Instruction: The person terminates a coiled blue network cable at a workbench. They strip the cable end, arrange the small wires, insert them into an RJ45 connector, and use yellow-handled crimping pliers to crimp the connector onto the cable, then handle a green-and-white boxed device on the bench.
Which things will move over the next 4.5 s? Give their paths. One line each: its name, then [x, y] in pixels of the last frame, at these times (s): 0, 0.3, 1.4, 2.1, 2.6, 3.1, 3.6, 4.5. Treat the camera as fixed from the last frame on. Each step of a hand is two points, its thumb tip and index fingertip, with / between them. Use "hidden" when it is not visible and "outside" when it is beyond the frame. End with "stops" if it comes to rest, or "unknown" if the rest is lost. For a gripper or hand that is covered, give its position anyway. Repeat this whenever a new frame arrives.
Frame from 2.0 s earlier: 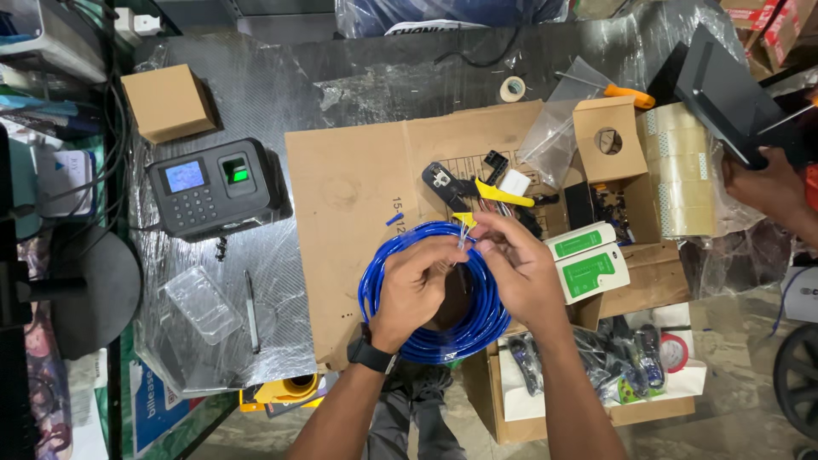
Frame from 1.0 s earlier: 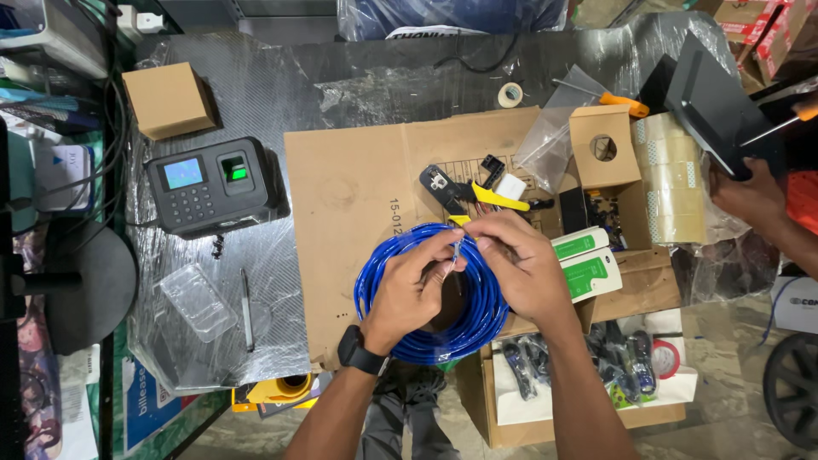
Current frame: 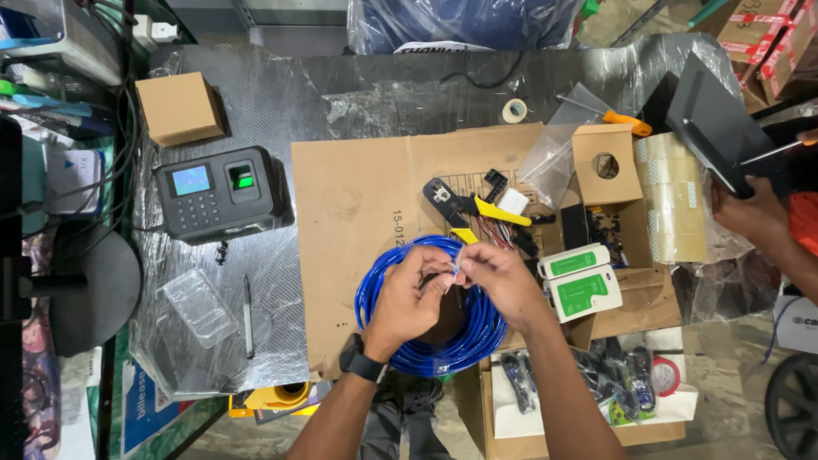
yellow-handled crimping pliers: [465, 210] [464, 210] [456, 270] [459, 271] [488, 199] stops
left hand: [448, 274]/[443, 261] [450, 276]/[457, 248] [449, 286]/[466, 268] [458, 277]/[468, 261] [452, 270]/[457, 257] [453, 280]/[449, 262] [450, 279]/[445, 264] [447, 281]/[441, 269]
right hand: [464, 260]/[456, 261] [474, 241]/[488, 200] [492, 322]/[480, 231] [488, 311]/[488, 246] [479, 245]/[517, 188] [465, 239]/[456, 231] [478, 267]/[475, 269] [477, 265]/[466, 275]

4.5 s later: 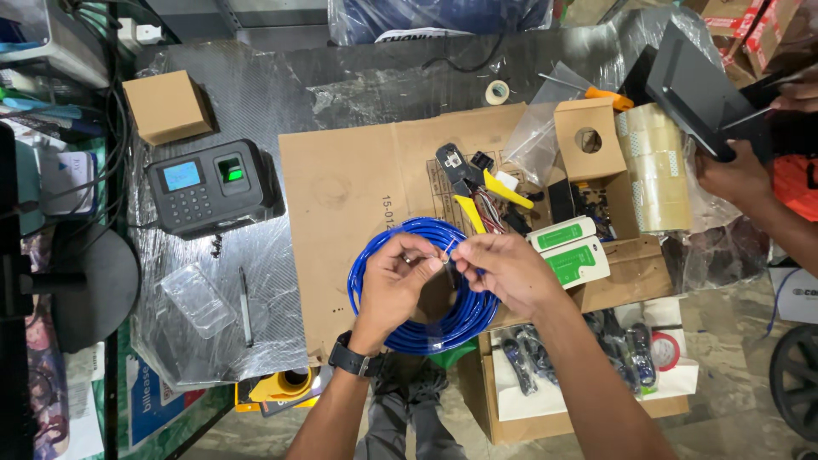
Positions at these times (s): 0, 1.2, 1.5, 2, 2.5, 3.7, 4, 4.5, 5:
left hand: [437, 263]/[431, 251] [437, 244]/[430, 236] [433, 242]/[427, 236] [438, 250]/[430, 244] [443, 247]/[433, 241] [438, 266]/[420, 258] [429, 261]/[409, 257] [432, 261]/[414, 260] [438, 264]/[420, 261]
right hand: [466, 246]/[457, 256] [478, 246]/[465, 240] [472, 245]/[461, 240] [464, 245]/[459, 242] [458, 257]/[464, 254] [447, 266]/[453, 269] [451, 278]/[451, 274] [461, 242]/[473, 241] [453, 275]/[452, 276]

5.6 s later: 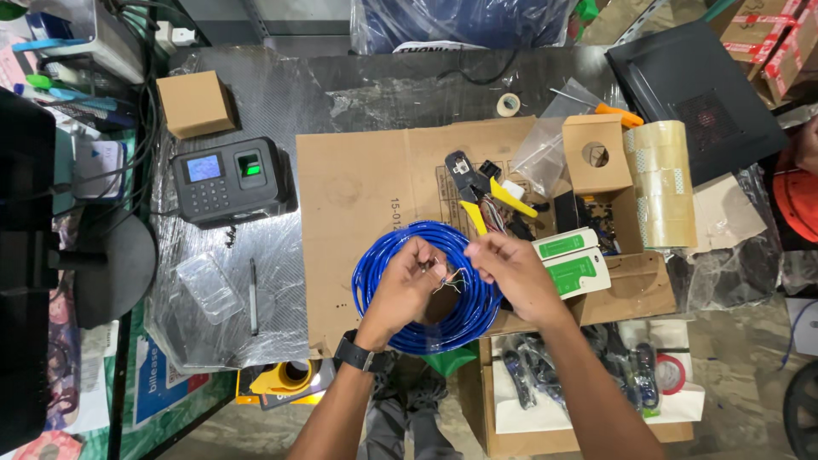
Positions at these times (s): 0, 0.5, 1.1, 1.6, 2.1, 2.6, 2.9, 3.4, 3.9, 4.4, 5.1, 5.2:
left hand: [445, 267]/[426, 264] [450, 277]/[438, 262] [449, 278]/[440, 258] [448, 273]/[442, 256] [430, 254]/[415, 244] [433, 254]/[423, 252] [421, 253]/[428, 238] [420, 257]/[421, 250] [425, 261]/[425, 262] [415, 244]/[413, 243] [432, 264]/[429, 256] [430, 267]/[427, 258]
right hand: [469, 256]/[467, 255] [465, 272]/[459, 277] [455, 263]/[454, 268] [456, 256]/[453, 264] [455, 249]/[450, 254] [442, 268]/[439, 259] [445, 259]/[437, 252] [444, 260]/[439, 255] [439, 262]/[436, 255] [436, 263]/[435, 258] [442, 257]/[438, 253] [442, 256]/[438, 252]

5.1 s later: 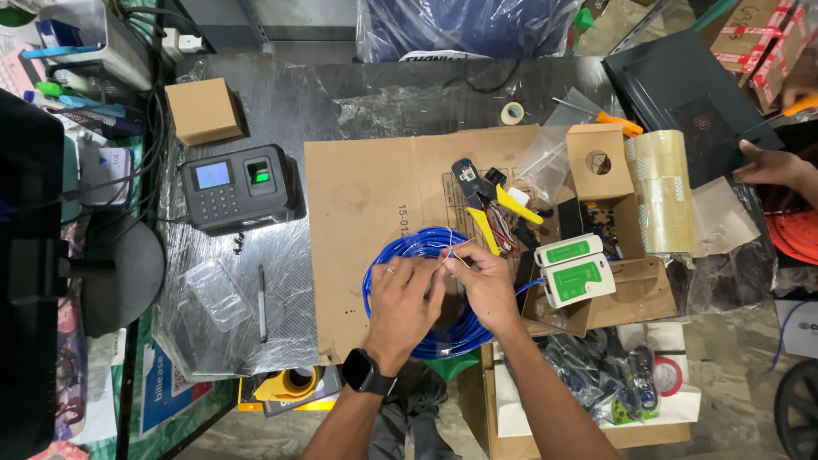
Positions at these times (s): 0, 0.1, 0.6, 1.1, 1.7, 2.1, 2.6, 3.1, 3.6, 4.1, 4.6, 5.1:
left hand: [442, 270]/[439, 263] [440, 273]/[437, 264] [441, 263]/[440, 265] [458, 268]/[455, 260] [461, 262]/[464, 262] [453, 253]/[461, 258] [465, 255]/[462, 258] [457, 253]/[461, 254] [455, 250]/[460, 253] [462, 257]/[462, 256] [459, 252]/[460, 259] [453, 248]/[459, 251]
right hand: [448, 262]/[444, 258] [448, 262]/[444, 258] [453, 268]/[447, 258] [454, 272]/[450, 269] [468, 252]/[469, 245] [467, 247]/[464, 247] [473, 247]/[472, 249] [479, 247]/[475, 251] [471, 269]/[473, 257] [472, 242]/[470, 244] [477, 255]/[471, 245] [467, 272]/[460, 259]

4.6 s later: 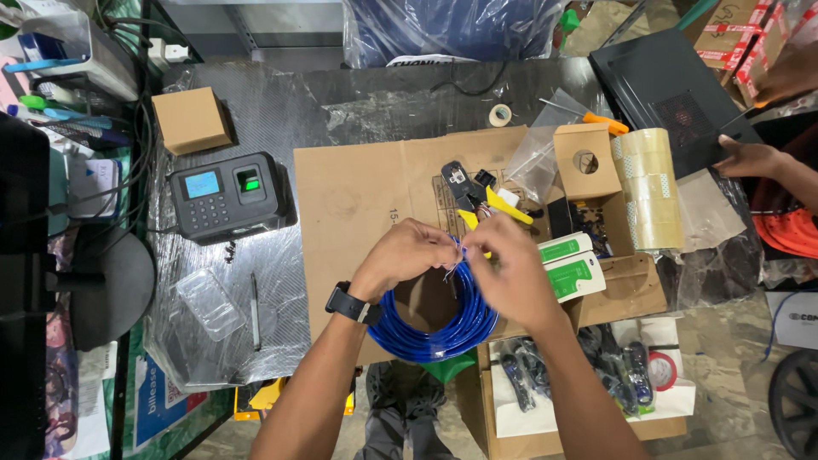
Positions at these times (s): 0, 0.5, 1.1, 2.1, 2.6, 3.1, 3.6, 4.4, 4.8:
left hand: [451, 254]/[452, 261] [445, 251]/[451, 253] [453, 256]/[455, 247] [448, 248]/[450, 249] [449, 243]/[450, 247] [447, 235]/[450, 248] [444, 239]/[449, 248] [445, 253]/[449, 248] [451, 256]/[455, 250]
right hand: [468, 257]/[461, 247] [458, 274]/[451, 262] [465, 246]/[465, 249] [457, 239]/[455, 235] [464, 257]/[463, 246] [466, 273]/[438, 252] [464, 271]/[439, 255] [456, 241]/[452, 245] [461, 242]/[461, 244]

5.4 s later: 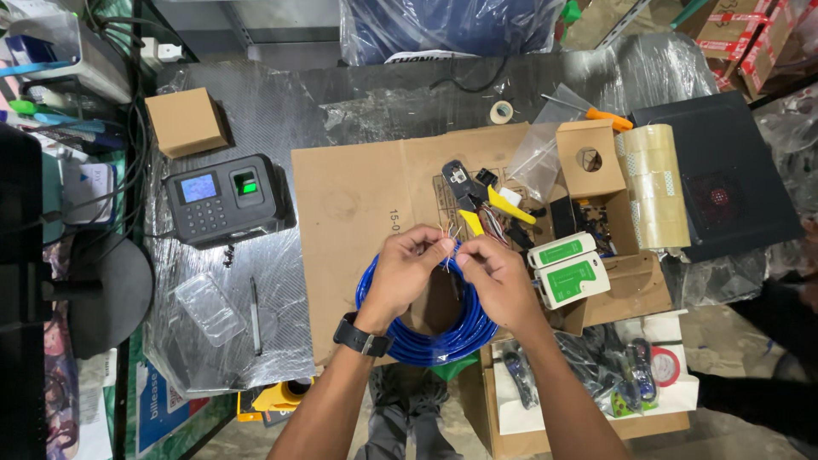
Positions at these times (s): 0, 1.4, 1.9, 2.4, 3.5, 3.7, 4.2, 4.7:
left hand: [449, 244]/[452, 244] [452, 240]/[454, 238] [451, 229]/[455, 233] [458, 231]/[461, 234] [467, 249]/[459, 247] [470, 251]/[465, 249] [466, 244]/[463, 246] [473, 242]/[463, 247]
right hand: [459, 260]/[458, 258] [476, 232]/[473, 238] [467, 242]/[463, 246] [459, 239]/[456, 227] [465, 245]/[466, 235] [474, 236]/[472, 238] [466, 241]/[468, 241] [480, 221]/[477, 235]

